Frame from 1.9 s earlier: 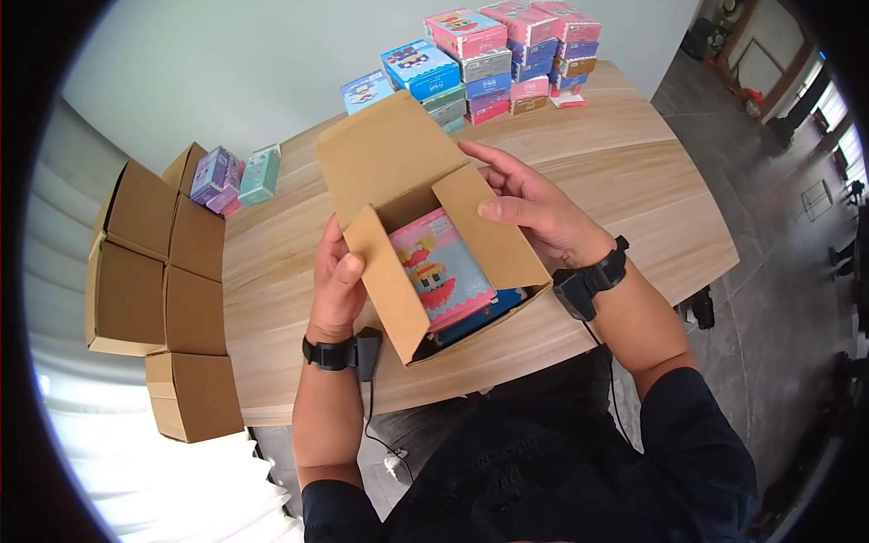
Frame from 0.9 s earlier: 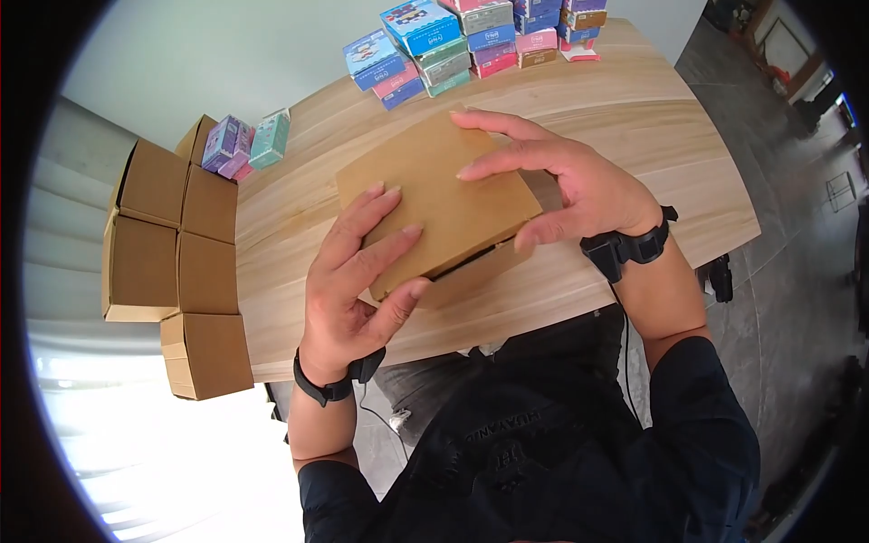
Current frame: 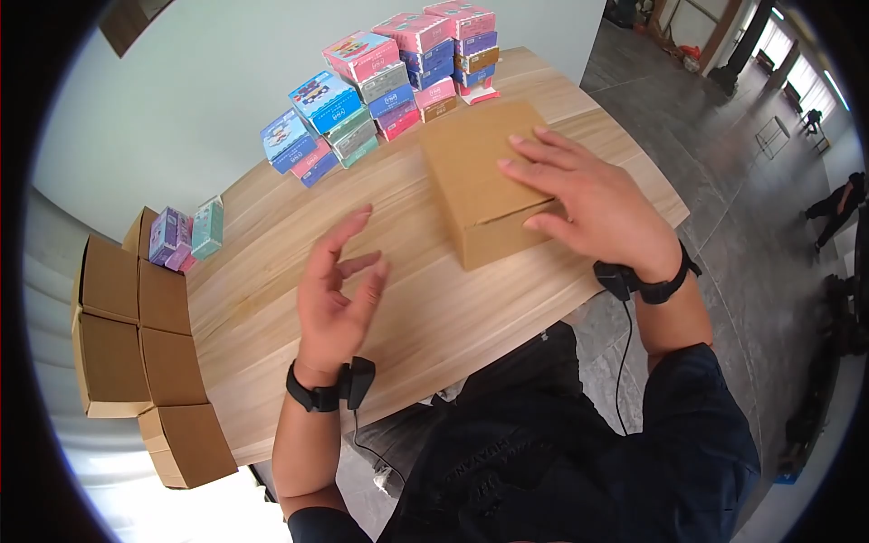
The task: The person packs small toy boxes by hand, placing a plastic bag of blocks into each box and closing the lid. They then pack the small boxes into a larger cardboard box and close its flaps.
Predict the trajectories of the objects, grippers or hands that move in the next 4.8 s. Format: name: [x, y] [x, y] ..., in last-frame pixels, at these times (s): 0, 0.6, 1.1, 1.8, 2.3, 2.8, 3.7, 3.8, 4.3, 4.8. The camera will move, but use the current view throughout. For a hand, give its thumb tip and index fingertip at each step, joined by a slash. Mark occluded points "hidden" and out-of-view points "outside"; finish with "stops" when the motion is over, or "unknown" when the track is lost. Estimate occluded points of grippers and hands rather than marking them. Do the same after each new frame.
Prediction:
brown cardboard box: [492, 179] [540, 142] [562, 93] [529, 68] [539, 64] stops
brown cardboard box: [111, 361] [111, 361] [111, 361] [111, 361] [111, 361] [111, 361] [111, 361] [112, 363] [115, 380] [89, 402]
left hand: [379, 266]/[362, 219] [326, 243]/[324, 228] [332, 244]/[331, 228] [336, 245]/[336, 229] [340, 245]/[340, 233] [104, 347]/[96, 334] [83, 411]/[77, 396] [85, 412]/[79, 396] unknown
right hand: [542, 226]/[511, 163] [553, 168]/[519, 124] [582, 93]/[545, 59] [540, 63]/[546, 35] [429, 173]/[398, 137] [389, 262]/[380, 247] [389, 242]/[387, 239] [388, 243]/[385, 239] [387, 236]/[383, 232] [383, 244]/[381, 240]

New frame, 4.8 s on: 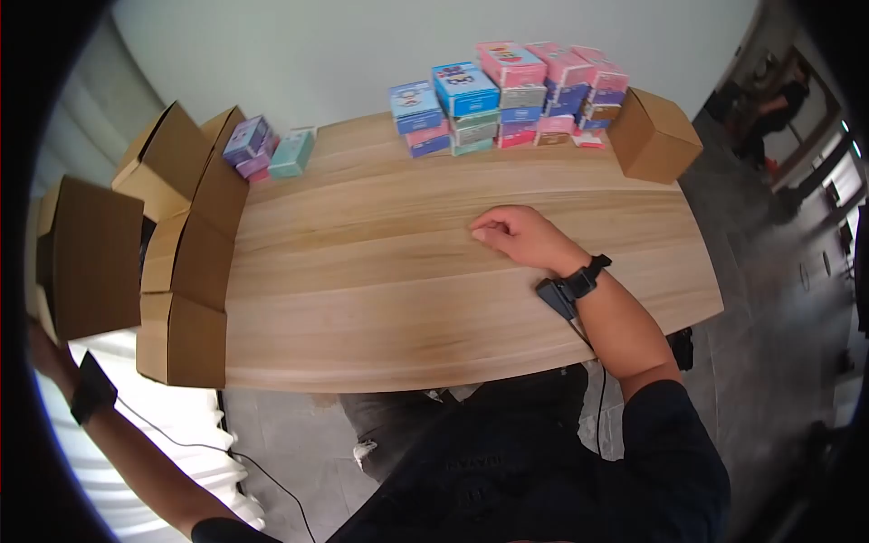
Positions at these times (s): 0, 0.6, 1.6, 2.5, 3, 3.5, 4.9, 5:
brown cardboard box: [92, 258] [325, 255] [402, 229] [403, 220] [403, 220] [403, 220] [392, 250] [397, 246]
periwinkle blue toy box: [414, 106] [414, 106] [414, 106] [409, 107] [415, 94] [404, 92] [514, 157] [518, 155]
left hand: [53, 300]/[48, 298] [200, 196]/[203, 192] [284, 191]/[291, 184] [294, 266]/[301, 257] [281, 273]/[292, 264] [286, 273]/[291, 262] [312, 256]/[297, 210] [315, 258]/[301, 210]
right hand: [478, 235]/[474, 231] [481, 235]/[478, 232] [480, 230]/[476, 229] [413, 150]/[401, 132] [408, 132]/[391, 112] [406, 122]/[386, 106] [546, 181]/[550, 147] [552, 170]/[558, 134]

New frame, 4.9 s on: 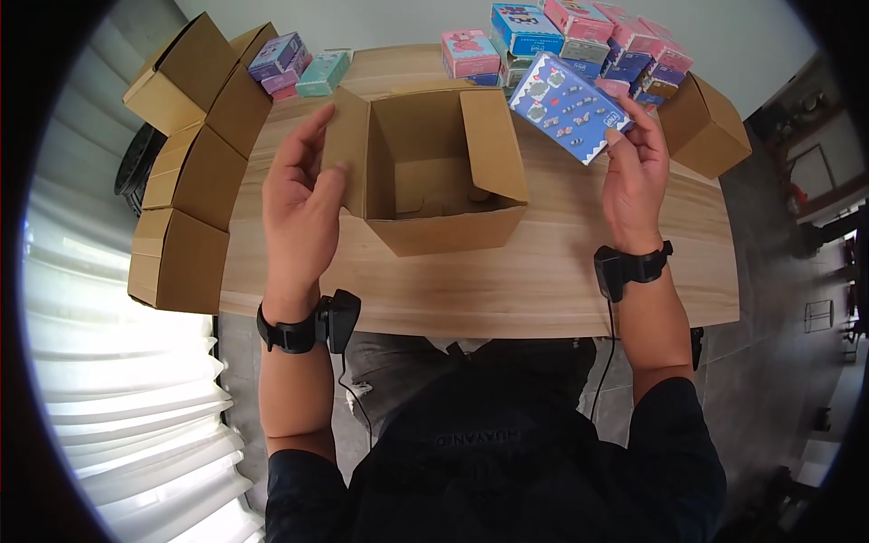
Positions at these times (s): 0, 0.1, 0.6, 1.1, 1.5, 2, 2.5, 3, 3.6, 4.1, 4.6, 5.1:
brown cardboard box: [437, 170] [445, 165] [454, 169] [454, 169] [461, 162] [474, 162] [465, 155] stops
periwinkle blue toy box: [570, 107] [577, 103] [549, 72] [457, 97] [539, 73] [468, 176] [461, 170] [450, 189] [443, 190] [440, 170] [439, 169] [440, 191]
left hand: [343, 164]/[332, 111] [346, 165]/[338, 111] [381, 172]/[400, 142] [381, 184]/[395, 163] [387, 186]/[375, 139] [379, 163]/[379, 136] [340, 129]/[357, 128] [349, 135]/[363, 135] [353, 135]/[366, 137] stops
right hand: [612, 133]/[620, 100] [622, 123]/[633, 88] [631, 107]/[627, 58] [541, 118]/[546, 55] [598, 86]/[600, 58] [503, 175]/[483, 154] [465, 169]/[448, 134] [454, 188]/[440, 175] [451, 195]/[443, 177] [466, 167]/[423, 141] [487, 164]/[477, 141] [472, 197]/[467, 179]

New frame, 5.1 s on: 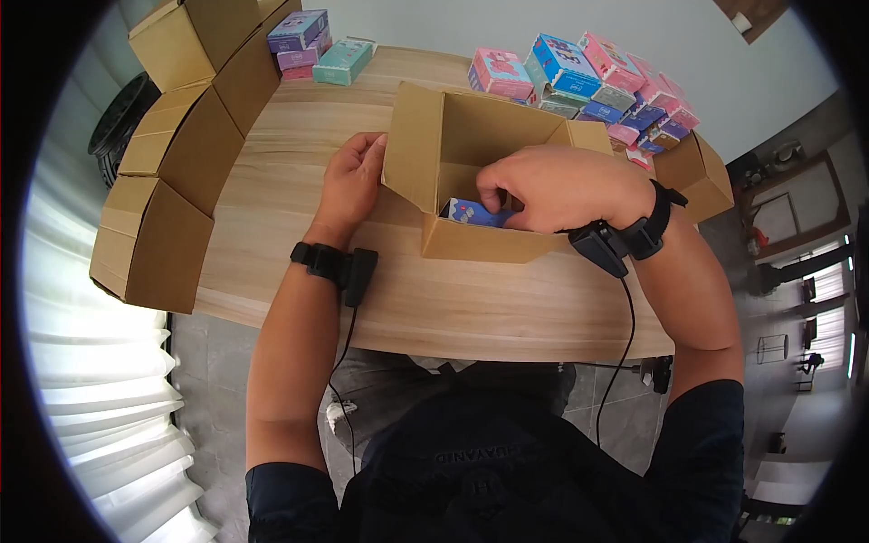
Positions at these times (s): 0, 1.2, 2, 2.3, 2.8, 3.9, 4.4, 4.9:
periwinkle blue toy box: [479, 214] [503, 215] stops
bright blue toy box: [565, 65] [549, 61] [530, 136] [486, 189] [505, 192] stops
mint green toy box: [557, 94] [557, 94] [557, 94] [557, 94] [548, 71] [592, 39] [715, 129] [688, 156]
left hand: [383, 135]/[397, 141] [388, 135]/[399, 142] [388, 136]/[399, 141] [388, 137]/[398, 143] [391, 136]/[400, 143] [379, 135]/[390, 139] [531, 141]/[563, 179] [536, 156]/[523, 117]
right hand: [514, 226]/[509, 207] [561, 79]/[549, 51] [593, 147]/[554, 100] [525, 196]/[488, 163] [569, 76]/[570, 59] [681, 30]/[683, 30] [744, 110]/[742, 96] [754, 166]/[751, 104]

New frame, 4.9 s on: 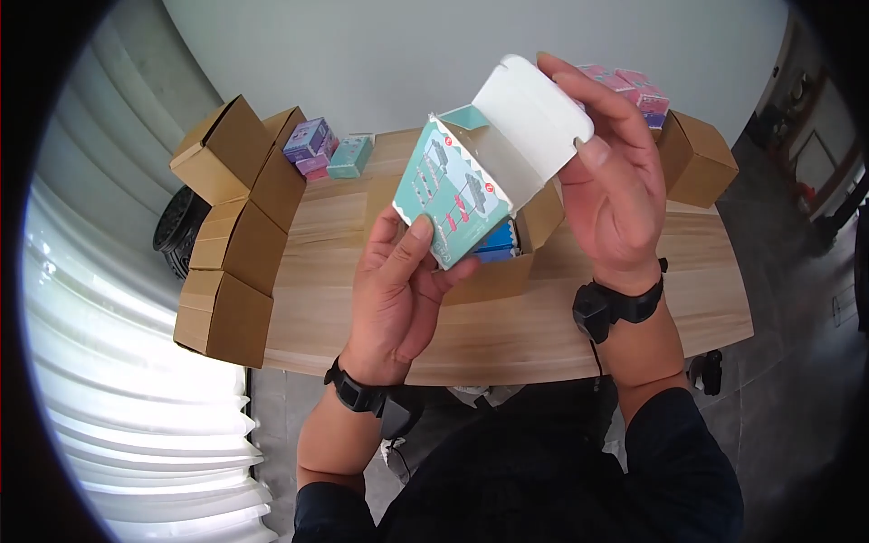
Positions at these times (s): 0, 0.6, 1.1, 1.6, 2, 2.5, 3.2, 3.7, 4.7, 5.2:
brown cardboard box: [486, 251] [486, 251] [486, 251] [486, 251] [486, 251] [486, 251] [486, 251] [486, 251] [468, 228] [487, 235]
mint green toy box: [455, 187] [459, 177] [448, 161] [447, 199] [454, 219] [492, 211] [492, 211] [492, 211] [492, 211] hidden
pink toy box: [592, 73] [592, 73] [592, 73] [592, 73] [592, 73] [514, 86] [539, 82] [428, 202] [466, 223] [472, 246]
left hand: [415, 221]/[424, 189] [424, 209]/[387, 164] [401, 210]/[369, 157] [311, 195]/[304, 182] [355, 211]/[352, 197] [352, 207]/[354, 198] [358, 206]/[360, 199] [362, 207]/[363, 199] [391, 207]/[407, 200] [407, 198]/[409, 178]
right hand: [591, 137]/[562, 79] [522, 156]/[523, 126] [488, 161]/[510, 125] [449, 195]/[428, 190] [454, 231]/[452, 229] [499, 101]/[502, 87] [541, 86]/[552, 59] [471, 220]/[461, 186] [527, 195]/[510, 190] [526, 201]/[507, 169]

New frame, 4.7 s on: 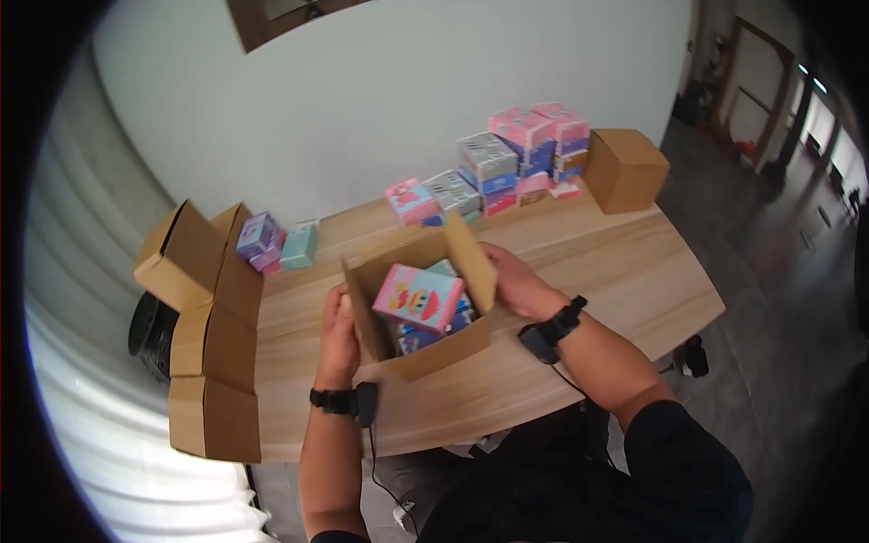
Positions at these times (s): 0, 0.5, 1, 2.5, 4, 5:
brown cardboard box: [421, 301] [438, 307] [441, 312] [613, 256] [657, 213] [619, 210]
pink toy box: [418, 296] [427, 319] hidden hidden hidden hidden
left hand: [346, 296]/[359, 285] [359, 288]/[357, 267] [380, 353]/[373, 301] [443, 284]/[450, 270] [346, 278]/[369, 271] [359, 274]/[376, 273]
right hand: [468, 257]/[453, 255] [466, 267]/[444, 239] [483, 264]/[464, 238] [625, 295]/[605, 267] [671, 219]/[648, 208] [445, 191]/[432, 166]

